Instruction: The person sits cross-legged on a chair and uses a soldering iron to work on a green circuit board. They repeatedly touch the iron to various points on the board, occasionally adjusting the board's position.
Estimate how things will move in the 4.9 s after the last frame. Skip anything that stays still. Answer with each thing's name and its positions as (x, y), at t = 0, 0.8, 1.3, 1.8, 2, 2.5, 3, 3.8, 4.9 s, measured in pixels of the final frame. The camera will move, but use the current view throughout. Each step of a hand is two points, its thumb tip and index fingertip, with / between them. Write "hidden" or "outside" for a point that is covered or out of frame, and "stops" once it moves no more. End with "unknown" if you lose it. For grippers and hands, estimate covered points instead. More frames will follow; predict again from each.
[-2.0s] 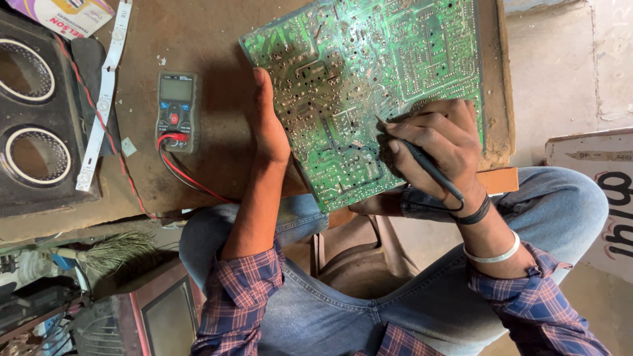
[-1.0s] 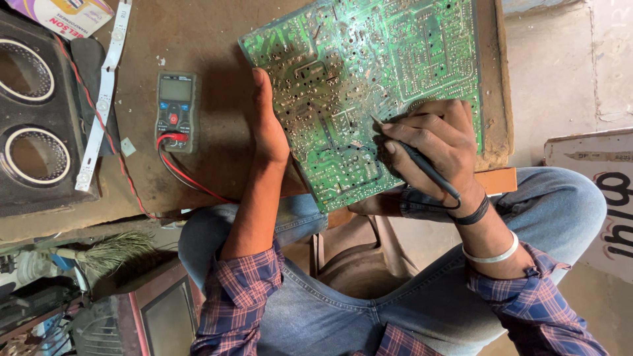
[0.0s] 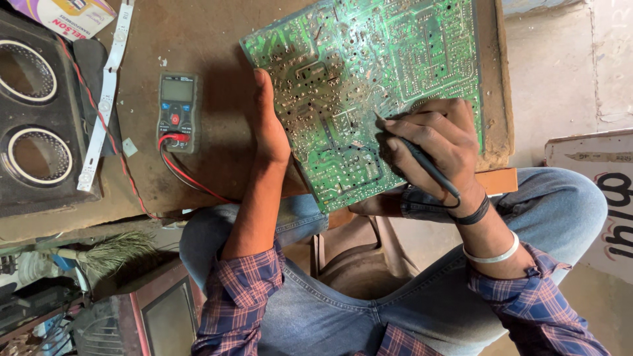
right hand: (389, 139)/(389, 124) (389, 137)/(389, 122) (384, 139)/(385, 123) (387, 135)/(386, 121) (387, 136)/(387, 120) (393, 121)/(396, 114) stops

